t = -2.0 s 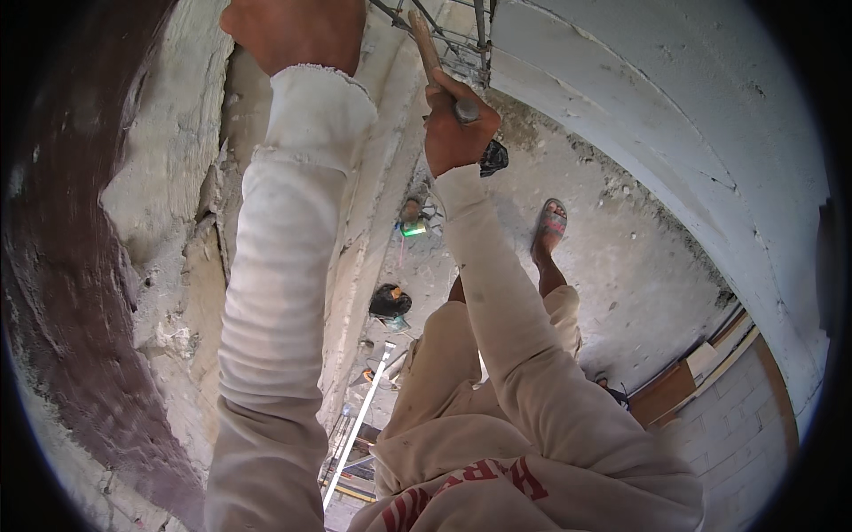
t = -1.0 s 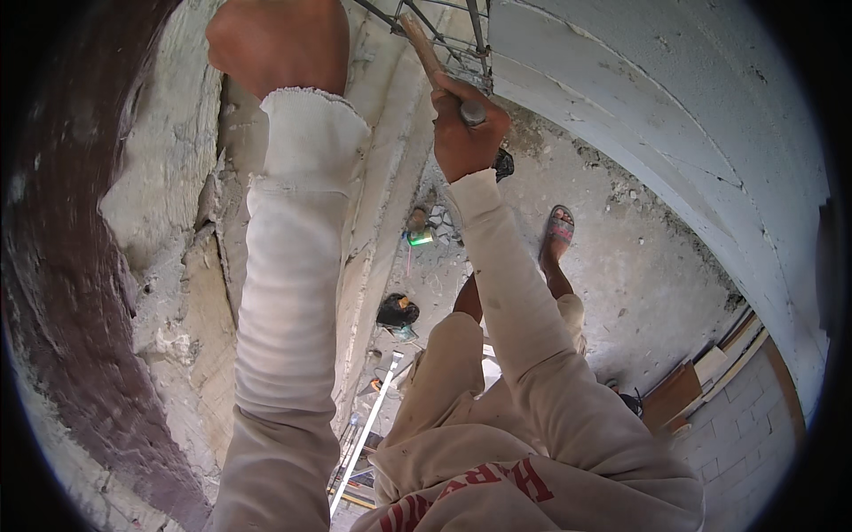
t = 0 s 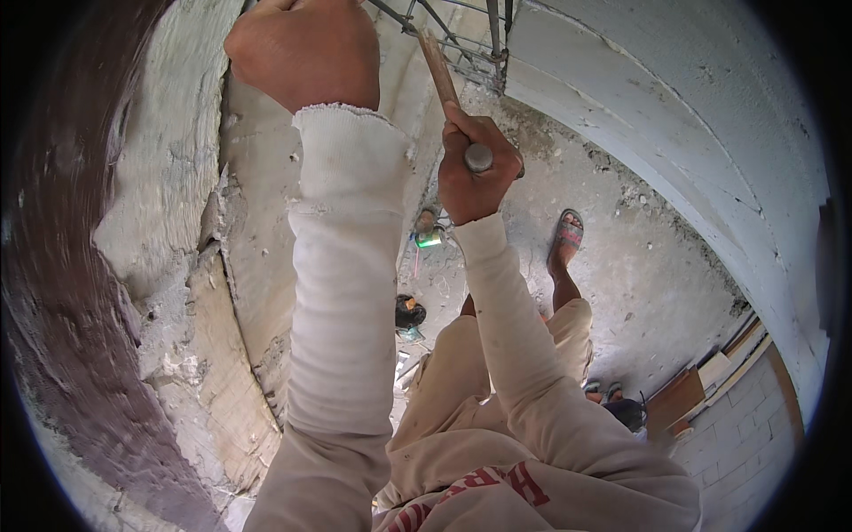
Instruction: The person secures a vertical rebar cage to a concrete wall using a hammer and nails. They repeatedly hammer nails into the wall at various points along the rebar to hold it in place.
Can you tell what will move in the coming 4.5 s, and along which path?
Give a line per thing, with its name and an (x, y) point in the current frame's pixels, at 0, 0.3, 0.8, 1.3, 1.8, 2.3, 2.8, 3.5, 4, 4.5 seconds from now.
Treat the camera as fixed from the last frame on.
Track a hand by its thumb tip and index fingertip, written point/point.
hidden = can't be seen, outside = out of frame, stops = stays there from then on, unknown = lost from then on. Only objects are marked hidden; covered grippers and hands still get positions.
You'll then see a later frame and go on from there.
claw hammer with wooden handle: (454, 113) (465, 118) (445, 53) (461, 115) (452, 89) (446, 86) (454, 97) (522, 270) (600, 337) (604, 313)
right hand: (448, 122)/(444, 101) (459, 130)/(451, 109) (445, 93)/(437, 69) (452, 122)/(444, 102) (450, 121)/(442, 102) (447, 111)/(440, 92) (449, 106)/(443, 89) (524, 284)/(519, 281) (597, 337)/(593, 347) (604, 315)/(600, 323)

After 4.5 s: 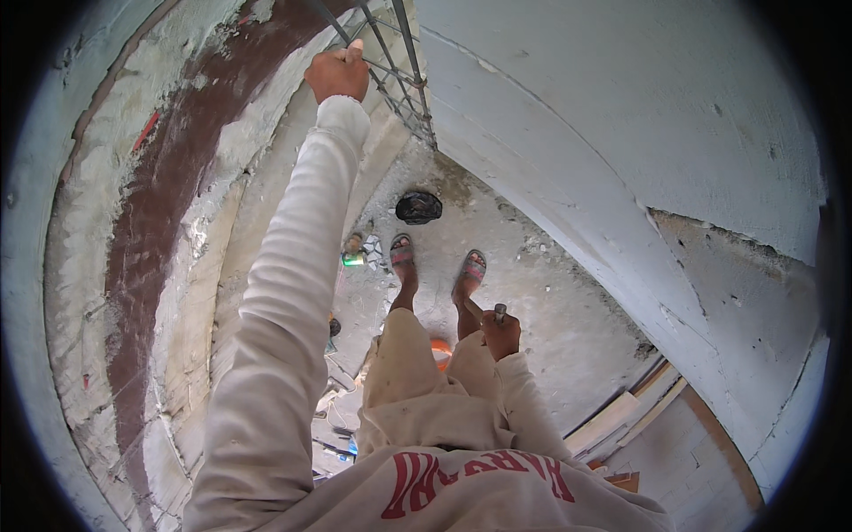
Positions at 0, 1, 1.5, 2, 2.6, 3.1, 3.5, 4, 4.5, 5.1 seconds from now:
claw hammer with wooden handle: (487, 314) (552, 358) (545, 325) (543, 317) hidden hidden hidden hidden (556, 358) outside
right hand: (487, 314)/(484, 322) (544, 351)/(551, 357) (534, 324)/(540, 326) (530, 312)/(541, 311) (528, 282)/(539, 280) (526, 277)/(536, 276) (526, 277)/(535, 277) (532, 283)/(540, 280) (580, 337)/(584, 326) outside/(654, 508)

